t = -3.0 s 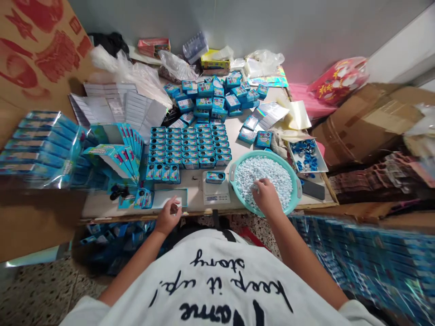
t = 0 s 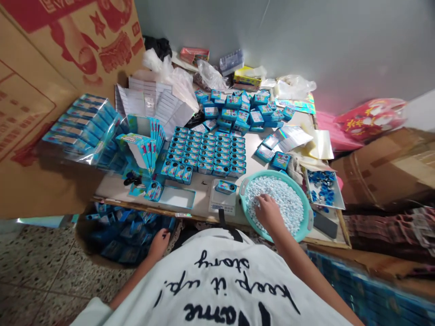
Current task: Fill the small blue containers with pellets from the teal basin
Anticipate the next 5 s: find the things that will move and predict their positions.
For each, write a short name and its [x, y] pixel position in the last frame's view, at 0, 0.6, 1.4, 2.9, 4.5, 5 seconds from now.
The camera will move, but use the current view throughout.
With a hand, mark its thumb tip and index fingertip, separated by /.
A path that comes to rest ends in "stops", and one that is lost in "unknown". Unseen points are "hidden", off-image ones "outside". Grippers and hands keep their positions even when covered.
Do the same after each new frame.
small blue container: [226, 187] [226, 187] [226, 187] [225, 186] [164, 192] [167, 192]
left hand: [172, 232]/[171, 231] [171, 237]/[169, 237] [167, 241]/[166, 240] unknown
right hand: [258, 205]/[254, 200] [259, 203]/[256, 206] [248, 193]/[245, 195] [232, 194]/[231, 180] [217, 228]/[208, 221] [227, 227]/[226, 210]

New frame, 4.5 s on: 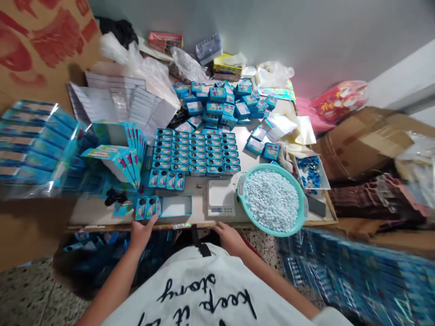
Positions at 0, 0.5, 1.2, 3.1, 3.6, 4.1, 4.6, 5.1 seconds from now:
small blue container: [179, 181] [179, 181] [179, 181] [185, 176] [225, 188] stops
left hand: [156, 214]/[145, 206] [155, 223]/[132, 214] [144, 255]/[138, 255] [193, 177]/[188, 180] [236, 185]/[227, 187] [209, 177]/[206, 176] [198, 189]/[196, 187] [226, 202]/[213, 181]
right hand: [220, 235]/[210, 229] [230, 230]/[226, 213] [227, 227]/[227, 210] unknown

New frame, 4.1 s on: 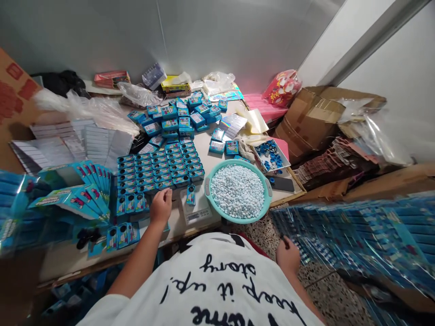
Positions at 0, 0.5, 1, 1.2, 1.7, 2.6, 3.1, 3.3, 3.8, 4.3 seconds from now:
small blue container: [191, 195] [191, 195] [191, 195] [191, 193] [228, 175] [247, 178] stops
left hand: [170, 190]/[171, 189] [164, 204]/[165, 202] [195, 207]/[179, 192] [197, 195]/[190, 187] [232, 178]/[228, 167] [249, 185]/[249, 170] [252, 184]/[251, 168] [251, 186]/[251, 170] [251, 186]/[250, 171] [255, 184]/[253, 175]
right hand: [281, 230]/[280, 225] [239, 205]/[238, 191] [234, 203]/[234, 192] [232, 199]/[237, 182] [234, 194]/[233, 187] [262, 154]/[258, 160] [263, 154]/[261, 159] [260, 156]/[260, 161] [264, 159]/[260, 162] [269, 155]/[261, 165]

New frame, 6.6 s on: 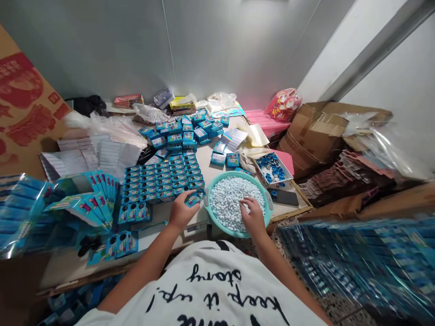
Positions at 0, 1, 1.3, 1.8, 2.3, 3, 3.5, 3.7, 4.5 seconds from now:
small blue container: [194, 197] [188, 206] [188, 206] [188, 206] [189, 204] [207, 195] [206, 195] [199, 200] [189, 204]
left hand: [198, 202]/[196, 191] [160, 222]/[164, 223] [166, 242]/[171, 242] [185, 227]/[185, 225] [191, 212]/[184, 199] [204, 200]/[214, 195] [204, 204]/[211, 194] [200, 204]/[198, 195] [194, 228]/[196, 221]
right hand: [241, 204]/[239, 202] [207, 210]/[204, 203] [201, 203]/[196, 199] [232, 210]/[226, 207] [234, 209]/[230, 206] [242, 207]/[238, 203] [243, 215]/[241, 211] [244, 218]/[241, 213] [243, 221]/[240, 214]

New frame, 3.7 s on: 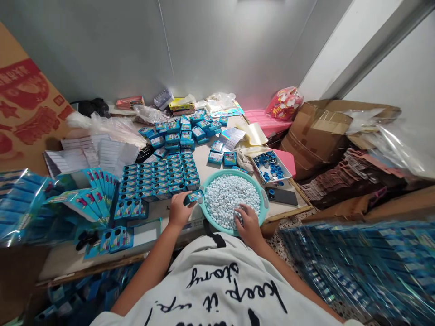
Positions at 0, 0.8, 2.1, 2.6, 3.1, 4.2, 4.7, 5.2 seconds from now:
small blue container: [193, 197] [184, 202] stops
left hand: [194, 201]/[192, 192] [187, 225]/[189, 218] [188, 221]/[189, 217] unknown
right hand: [237, 216]/[234, 210] [236, 218]/[233, 212] [235, 218]/[234, 212] [236, 218]/[234, 212] [235, 216]/[234, 211] [219, 199]/[220, 203] [188, 197]/[186, 200] [207, 198]/[204, 197]

